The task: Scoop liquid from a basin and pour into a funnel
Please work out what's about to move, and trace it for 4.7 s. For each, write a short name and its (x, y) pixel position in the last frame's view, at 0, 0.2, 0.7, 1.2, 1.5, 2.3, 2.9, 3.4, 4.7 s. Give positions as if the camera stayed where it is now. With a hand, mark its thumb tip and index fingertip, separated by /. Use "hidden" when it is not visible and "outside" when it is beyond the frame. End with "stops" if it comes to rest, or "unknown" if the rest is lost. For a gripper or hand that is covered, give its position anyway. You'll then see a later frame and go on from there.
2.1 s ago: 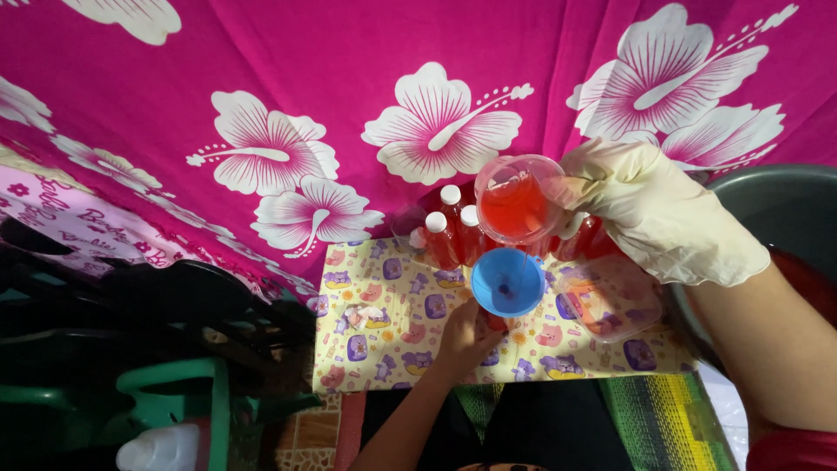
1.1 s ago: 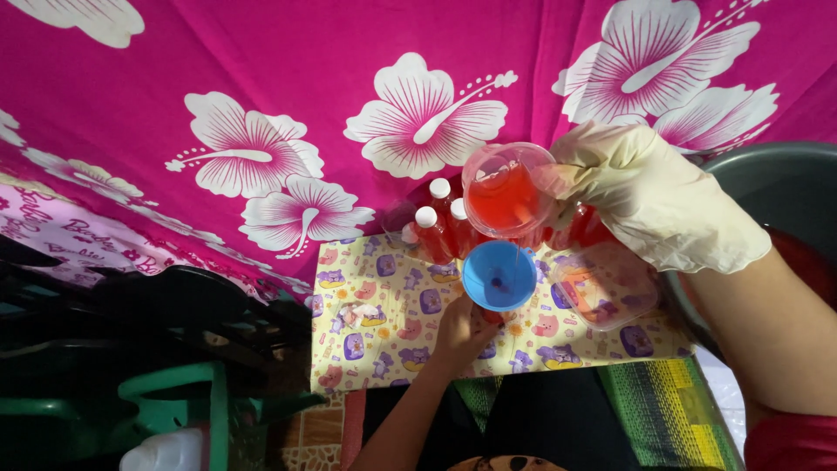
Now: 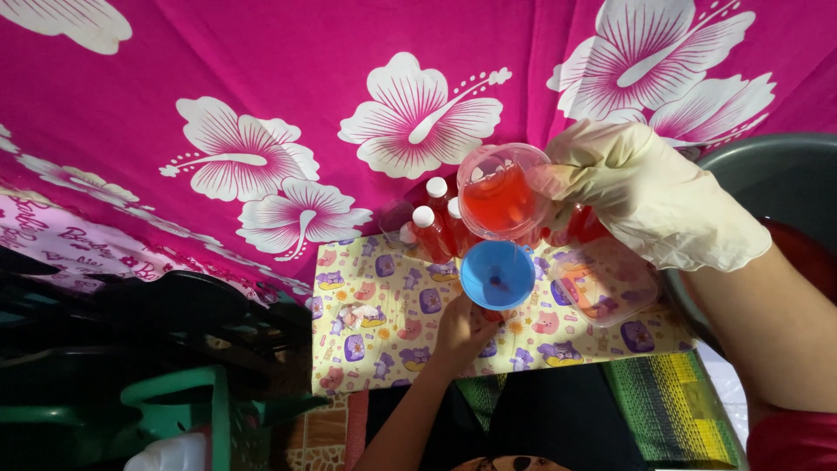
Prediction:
right hand: (534, 182)/(548, 211) (535, 183)/(544, 208) (537, 180)/(561, 217) (536, 179)/(543, 208) (535, 185)/(542, 205) (533, 183)/(543, 207) (536, 183)/(543, 206) (534, 188)/(543, 210) (542, 199)/(547, 217)

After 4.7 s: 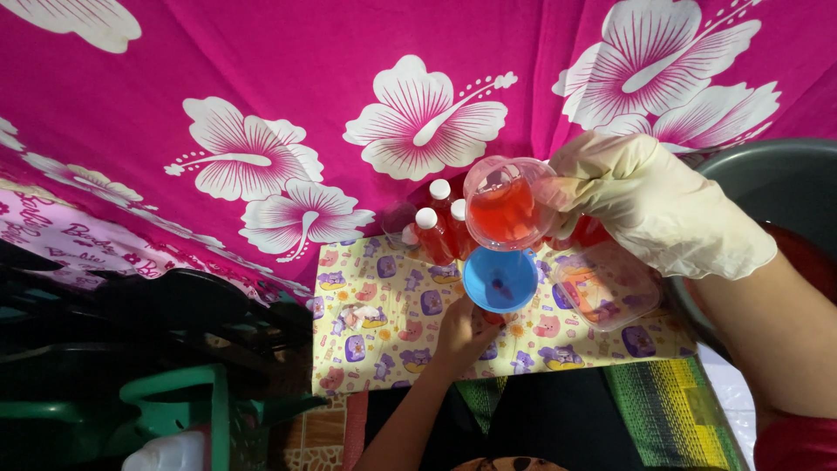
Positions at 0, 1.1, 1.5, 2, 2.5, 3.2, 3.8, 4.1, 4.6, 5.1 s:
clear plastic measuring cup: (510, 203) (515, 194) (514, 194) (515, 196) (514, 195) (516, 194) (516, 192) (527, 184) (532, 169) (534, 166)
left hand: (501, 321)/(491, 311) (502, 320)/(491, 310) (504, 319)/(493, 306) (505, 320)/(493, 308) (504, 320)/(493, 307) (505, 319)/(493, 305) (505, 318)/(494, 306) (504, 318)/(500, 311) (514, 307)/(504, 275) (513, 302)/(505, 268)
right hand: (546, 199)/(551, 218) (539, 183)/(551, 213) (540, 182)/(552, 213) (540, 186)/(554, 218) (542, 184)/(548, 214) (542, 183)/(552, 212) (541, 178)/(560, 215) (561, 171)/(574, 210) (564, 157)/(575, 189) (562, 155)/(571, 187)

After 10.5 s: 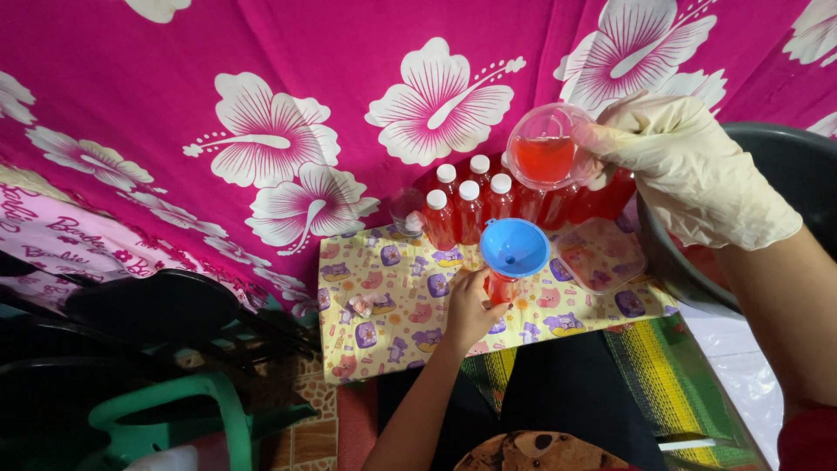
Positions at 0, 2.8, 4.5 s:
left hand: (508, 304)/(493, 269) outside outside

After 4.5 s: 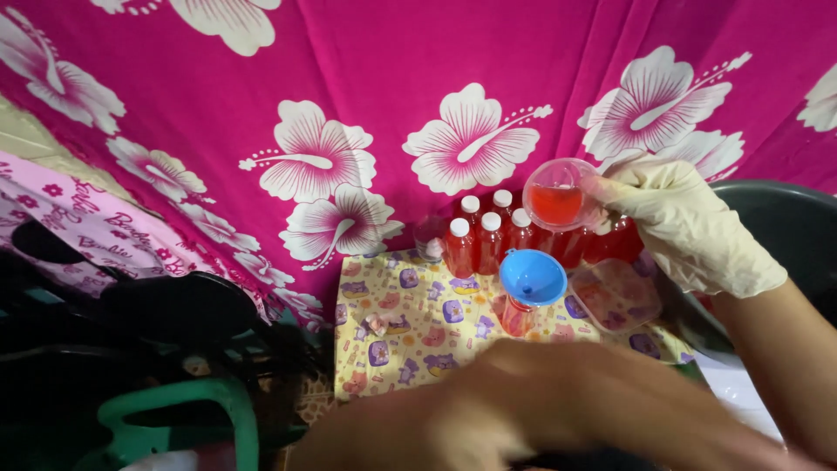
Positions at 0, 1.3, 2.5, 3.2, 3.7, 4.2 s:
left hand: outside/(611, 437) (513, 331)/(498, 293) (516, 334)/(503, 299) stops

